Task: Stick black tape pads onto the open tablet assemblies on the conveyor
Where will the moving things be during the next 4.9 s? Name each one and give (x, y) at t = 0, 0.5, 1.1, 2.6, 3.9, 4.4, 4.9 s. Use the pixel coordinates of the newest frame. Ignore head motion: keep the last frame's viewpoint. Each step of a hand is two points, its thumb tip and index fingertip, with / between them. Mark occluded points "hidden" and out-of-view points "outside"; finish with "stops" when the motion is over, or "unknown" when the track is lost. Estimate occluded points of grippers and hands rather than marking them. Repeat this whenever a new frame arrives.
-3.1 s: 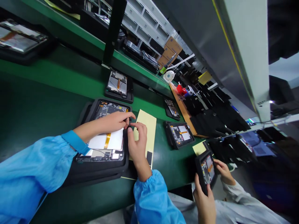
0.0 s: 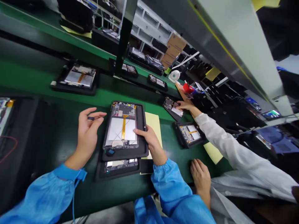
thin black tape strip: (92, 118) (110, 155) hidden hidden hidden (155, 135) (136, 150)
left hand: (101, 117)/(95, 109) (110, 159)/(112, 148) (126, 156)/(129, 144) (118, 152)/(128, 145) (119, 157)/(126, 138) (127, 154)/(126, 150) (128, 145)/(126, 149)
right hand: (130, 128)/(136, 127) (133, 147)/(131, 144) (137, 149)/(135, 150) (133, 147)/(130, 149) (124, 159)/(127, 163) (155, 148)/(155, 141) (136, 157)/(136, 143)

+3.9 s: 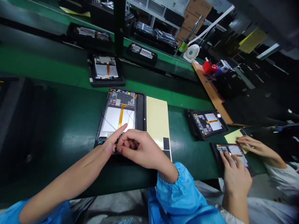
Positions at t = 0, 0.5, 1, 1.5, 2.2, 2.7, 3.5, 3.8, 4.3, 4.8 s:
thin black tape strip: hidden (158, 122) (134, 138) (139, 135) (140, 129) (130, 134) (134, 133) (133, 134) (130, 136) hidden
left hand: (111, 145)/(123, 125) (121, 142)/(123, 138) (125, 132)/(124, 137) (125, 133)/(127, 136) (122, 137)/(127, 136) (119, 138)/(125, 137) (119, 137)/(131, 141) (126, 136)/(127, 146) (116, 143)/(125, 147) (129, 157)/(141, 155)
right hand: (117, 148)/(119, 153) (157, 138)/(157, 129) (135, 147)/(133, 130) (138, 145)/(139, 129) (143, 139)/(142, 132) (139, 138)/(134, 136) (142, 135)/(133, 136) (142, 134)/(132, 136) (125, 151)/(131, 136) (159, 134)/(152, 134)

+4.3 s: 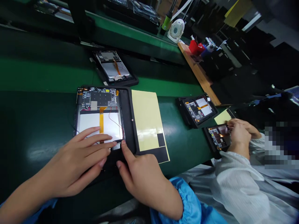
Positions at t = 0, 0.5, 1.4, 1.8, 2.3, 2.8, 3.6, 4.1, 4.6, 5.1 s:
square black tape pad: (161, 140) (161, 141) (161, 143) (195, 167) (153, 193) (102, 180) (95, 112) (92, 104) (98, 101) (109, 100)
small black tape piece: hidden hidden hidden hidden hidden (147, 116) (134, 121) (135, 119) hidden hidden
yellow tape backing sheet: (148, 123) (148, 123) (149, 126) (148, 125) (155, 127) stops
left hand: (101, 157)/(115, 157) (121, 168)/(135, 161) (151, 158)/(151, 143) (149, 155)/(152, 143) (175, 165)/(173, 153) (138, 172)/(144, 165) (122, 121)/(117, 124) (125, 115)/(117, 116) (126, 107)/(119, 110) (132, 109)/(126, 108)
right hand: (116, 162)/(120, 141) (151, 134)/(144, 133) (160, 137)/(157, 139) (197, 168)/(195, 173) (140, 188)/(145, 193) (147, 133)/(144, 115) (135, 127)/(131, 120) (130, 134)/(127, 132) (122, 123)/(125, 121) (122, 121)/(122, 120)

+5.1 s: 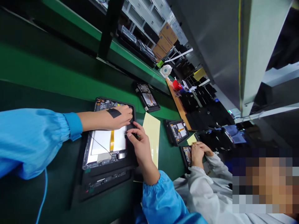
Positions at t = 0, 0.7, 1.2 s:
square black tape pad: (114, 113) (118, 113) (121, 113)
left hand: (131, 123)/(126, 122) (132, 123)/(129, 121) (134, 124)/(132, 120)
right hand: (127, 134)/(125, 133) (128, 130)/(127, 126) (133, 144)/(135, 134)

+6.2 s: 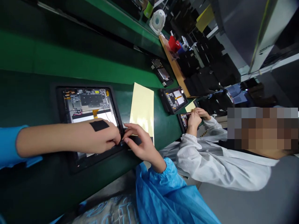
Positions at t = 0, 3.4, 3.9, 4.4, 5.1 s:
square black tape pad: hidden hidden hidden (76, 192) (68, 190)
thin black tape strip: hidden hidden hidden (133, 123) (115, 127)
right hand: (123, 139)/(122, 125) (185, 124)/(188, 122) unknown

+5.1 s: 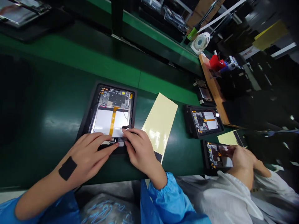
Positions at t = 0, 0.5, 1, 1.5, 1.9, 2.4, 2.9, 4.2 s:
square black tape pad: (68, 168) (70, 165) (68, 159) (86, 160) (88, 161) (91, 150) (77, 151) (69, 153)
thin black tape strip: (125, 128) (127, 126) (128, 127) (130, 125) (135, 119) (136, 118) (136, 118) (123, 139)
left hand: (105, 147)/(117, 145) (108, 148)/(118, 145) (109, 143)/(117, 143) (119, 142)/(122, 143) (120, 144)/(124, 144) (119, 142)/(124, 145) (108, 142)/(120, 145) (108, 144)/(117, 146)
right hand: (128, 141)/(120, 125) (128, 138)/(121, 126) (130, 138)/(122, 128) (133, 135)/(124, 127) (132, 130)/(134, 117) (129, 117)/(126, 108) (133, 126)/(134, 118) (129, 150)/(126, 137)

